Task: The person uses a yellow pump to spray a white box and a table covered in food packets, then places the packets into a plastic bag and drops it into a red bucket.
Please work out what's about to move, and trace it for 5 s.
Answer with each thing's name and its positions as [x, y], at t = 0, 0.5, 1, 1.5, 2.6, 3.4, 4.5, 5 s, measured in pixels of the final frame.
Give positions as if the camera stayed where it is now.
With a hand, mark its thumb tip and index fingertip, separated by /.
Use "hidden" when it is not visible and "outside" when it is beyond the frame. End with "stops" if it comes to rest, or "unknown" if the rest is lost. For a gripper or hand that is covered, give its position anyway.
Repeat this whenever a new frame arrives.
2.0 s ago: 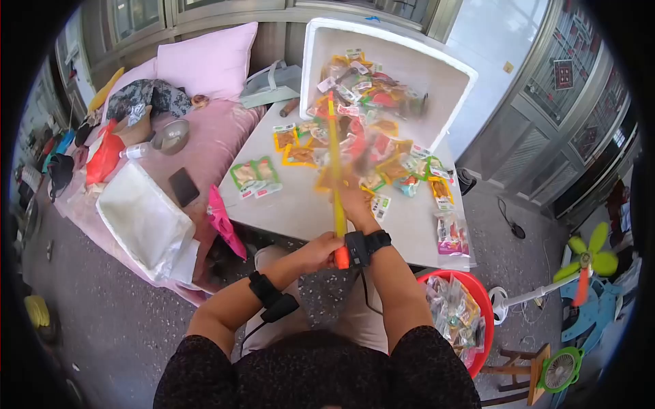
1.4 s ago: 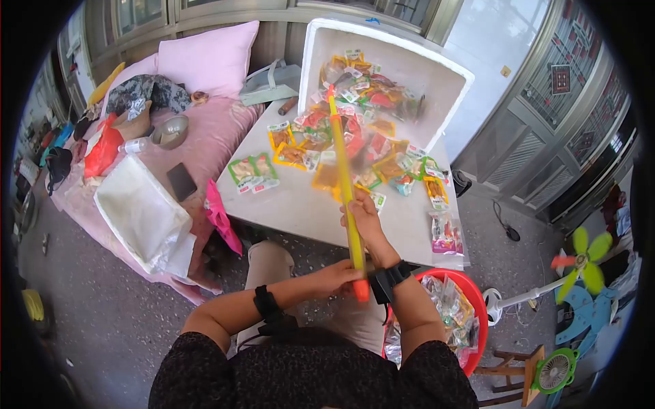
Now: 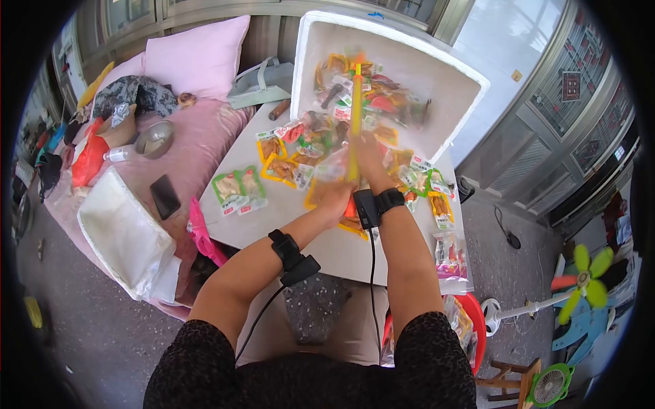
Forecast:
yellow pump with orange ends: [355, 138] [354, 173] [342, 140] [339, 199] [374, 156] [367, 252] [388, 204] [404, 155]
pile of colorful snack packets: [356, 133] [352, 134] [350, 132] [349, 137] [351, 146] [344, 148] [349, 148] [352, 152]
left hand: [355, 181]/[358, 185] [361, 223]/[365, 231] [344, 181]/[345, 191] [356, 272]/[358, 278] [260, 217]/[250, 201] stops
right hand: [352, 136]/[352, 135] [355, 178]/[354, 173] [338, 144]/[340, 138] [343, 211]/[344, 202] [374, 156]/[371, 152] [379, 288]/[382, 270] [397, 219]/[395, 212] [405, 155]/[402, 152]

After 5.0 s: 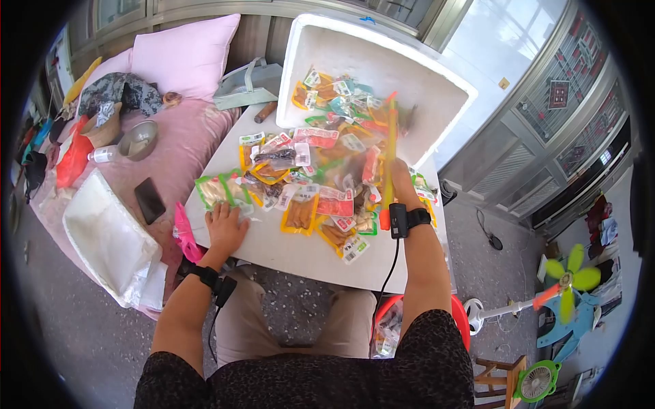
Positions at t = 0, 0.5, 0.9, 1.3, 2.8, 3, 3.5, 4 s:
yellow pump with orange ends: [390, 162] [393, 226] [408, 219] [388, 212] [411, 203] [416, 210] [418, 194] [416, 167]
right hand: [391, 162]/[388, 159] [398, 244]/[397, 238] [405, 253]/[408, 240] [381, 251]/[387, 243] [416, 258]/[422, 239] [418, 274]/[428, 252] [415, 242]/[423, 225] [417, 204]/[422, 191]

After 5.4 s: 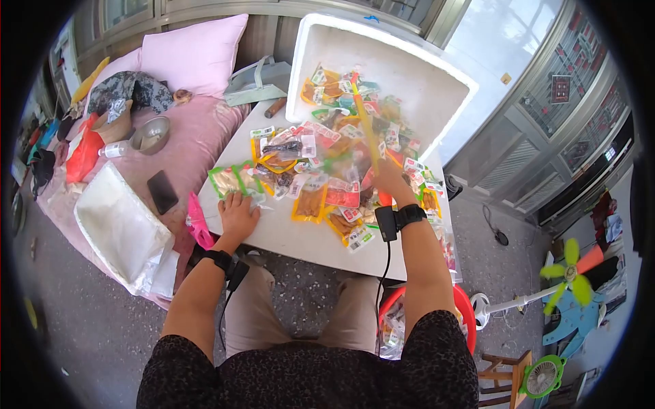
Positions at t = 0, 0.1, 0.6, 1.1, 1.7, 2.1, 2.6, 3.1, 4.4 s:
yellow pump with orange ends: [369, 137] [377, 150] [369, 125] [385, 166] [383, 142] [341, 132] [357, 143] [349, 127] [347, 128]
right hand: [376, 176]/[379, 166] [386, 192]/[387, 179] [375, 154]/[377, 145] [401, 217]/[402, 194] [396, 186]/[398, 172] [354, 156]/[346, 157] [371, 167]/[364, 172] [357, 144]/[354, 148] [355, 149]/[352, 144]

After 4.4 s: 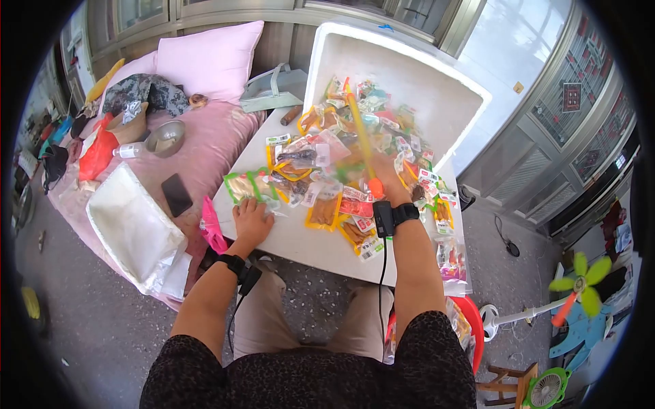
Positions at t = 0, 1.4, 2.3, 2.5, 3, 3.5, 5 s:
yellow pump with orange ends: [362, 138] [369, 161] [373, 159] [353, 147] [376, 177] [352, 151] [391, 147]
right hand: [370, 159]/[367, 154] [384, 202]/[382, 191] [388, 197]/[385, 187] [361, 172]/[359, 164] [396, 221]/[393, 209] [360, 173]/[356, 169] [392, 159]/[388, 160]

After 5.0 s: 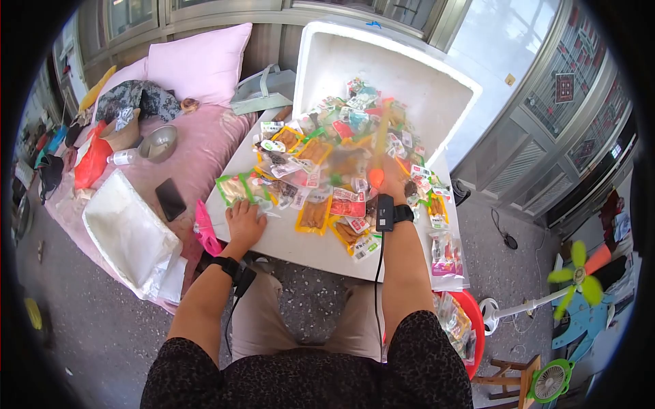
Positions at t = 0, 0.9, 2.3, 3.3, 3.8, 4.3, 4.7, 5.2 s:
yellow pump with orange ends: [381, 143] [395, 176] [362, 236] [259, 221] [201, 182] [203, 170] stops
left hand: [262, 218]/[256, 207] [262, 218]/[256, 207] [260, 213]/[253, 203] [306, 300]/[309, 293] [206, 211]/[202, 214] [210, 193]/[201, 189] [247, 224]/[243, 215] [410, 378]/[426, 383]
right hand: [382, 156]/[378, 157] [419, 230]/[416, 217] [378, 312]/[382, 292] [312, 323]/[318, 301] [324, 319]/[327, 304] [332, 310]/[334, 299] [345, 301]/[348, 293] [356, 300]/[359, 293]

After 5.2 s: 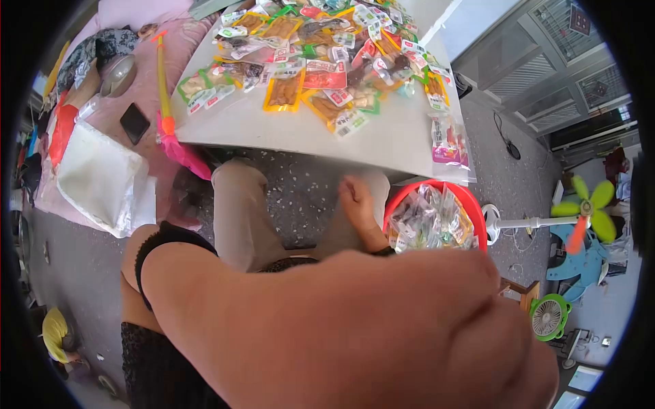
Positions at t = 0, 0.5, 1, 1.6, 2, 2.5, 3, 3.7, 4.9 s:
clear plastic bag: hidden hidden hidden hidden [132, 200] [217, 83] [276, 60] [290, 158] [267, 175]
left hand: [410, 324]/[444, 342] outside [205, 201]/[211, 198] [196, 207]/[198, 199] [117, 200]/[112, 196] [205, 91]/[206, 86] [262, 65]/[261, 64] [276, 174]/[272, 173] [213, 171]/[204, 167]
right hand: [343, 188]/[345, 179] [344, 187]/[347, 177] [344, 187]/[345, 180] [342, 187]/[344, 179] [344, 187]/[344, 180] [341, 187]/[342, 180] [346, 190]/[347, 183] [336, 173]/[333, 169] [312, 185]/[312, 186]

